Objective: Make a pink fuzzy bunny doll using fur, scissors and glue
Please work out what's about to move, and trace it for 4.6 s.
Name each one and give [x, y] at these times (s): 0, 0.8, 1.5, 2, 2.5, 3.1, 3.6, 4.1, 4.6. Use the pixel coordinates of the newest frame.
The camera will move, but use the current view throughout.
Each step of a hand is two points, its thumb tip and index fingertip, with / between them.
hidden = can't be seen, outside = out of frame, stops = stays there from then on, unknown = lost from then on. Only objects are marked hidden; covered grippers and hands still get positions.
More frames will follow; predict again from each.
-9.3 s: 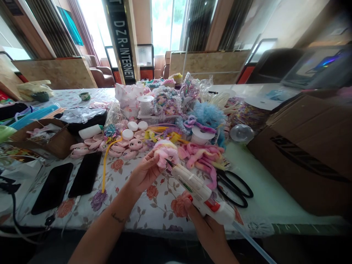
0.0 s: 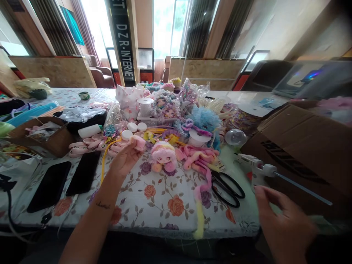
pink and yellow fuzzy ear piece: [139, 143] [150, 146] [154, 148] [154, 148] [151, 147] [149, 146] [136, 143] [149, 148] [152, 148]
left hand: [136, 139]/[136, 140] [148, 144]/[151, 143] [152, 147]/[153, 147] [152, 147]/[154, 148] [150, 146]/[151, 146] [146, 145]/[152, 145] [136, 142]/[141, 139] [145, 147]/[153, 137] [150, 147]/[160, 141]
right hand: [243, 183]/[244, 181] [169, 159]/[166, 155] [173, 162]/[170, 158] [171, 162]/[168, 154] stops

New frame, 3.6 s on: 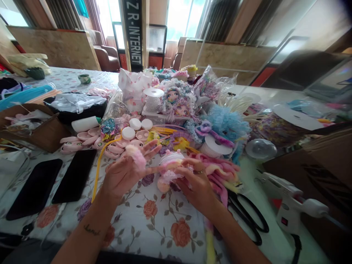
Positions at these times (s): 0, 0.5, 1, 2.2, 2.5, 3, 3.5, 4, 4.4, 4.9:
pink and yellow fuzzy ear piece: [137, 158] [155, 165] [158, 165] [154, 161] [157, 162] [154, 153] [164, 159] [166, 159] stops
left hand: [136, 158]/[144, 152] [149, 165]/[161, 147] [156, 166]/[170, 155] [149, 161]/[159, 158] [153, 161]/[163, 159] [152, 154]/[157, 149] [168, 161]/[166, 164] [169, 162]/[167, 163] [170, 163]/[168, 164] [170, 160]/[169, 165]
right hand: [180, 176]/[174, 169] [181, 176]/[176, 171] [180, 176]/[174, 169] [181, 175]/[174, 170] [182, 175]/[176, 171] [181, 175]/[176, 171] [180, 175]/[177, 171] [179, 174]/[176, 170] [179, 174]/[176, 169] [178, 172]/[177, 162]

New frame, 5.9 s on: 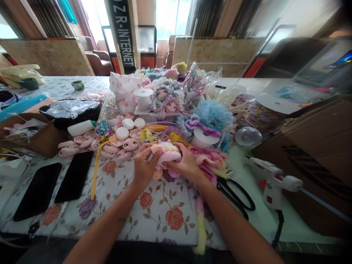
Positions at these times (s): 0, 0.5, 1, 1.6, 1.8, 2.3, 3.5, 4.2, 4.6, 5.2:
pink fuzzy doll: [168, 159] [168, 159] [168, 159] [167, 158] [167, 158] [178, 155] [178, 160] [178, 160] [179, 159] [182, 159]
pink and yellow fuzzy ear piece: [157, 150] [157, 150] [157, 149] [157, 149] [156, 148] [164, 142] [166, 143] [167, 143] [167, 143] [171, 141]
left hand: [160, 150]/[161, 152] [161, 151]/[162, 152] [160, 151]/[161, 153] [159, 149]/[160, 151] [159, 149]/[160, 151] [168, 143]/[168, 145] [172, 145]/[169, 150] [173, 145]/[170, 149] [173, 145]/[171, 148] [178, 143]/[175, 147]
right hand: [165, 163]/[171, 144] [164, 163]/[170, 144] [164, 163]/[171, 144] [163, 162]/[169, 144] [162, 162]/[167, 146] [172, 157]/[181, 140] [173, 158]/[180, 142] [173, 158]/[180, 142] [173, 158]/[180, 143] [177, 156]/[183, 143]

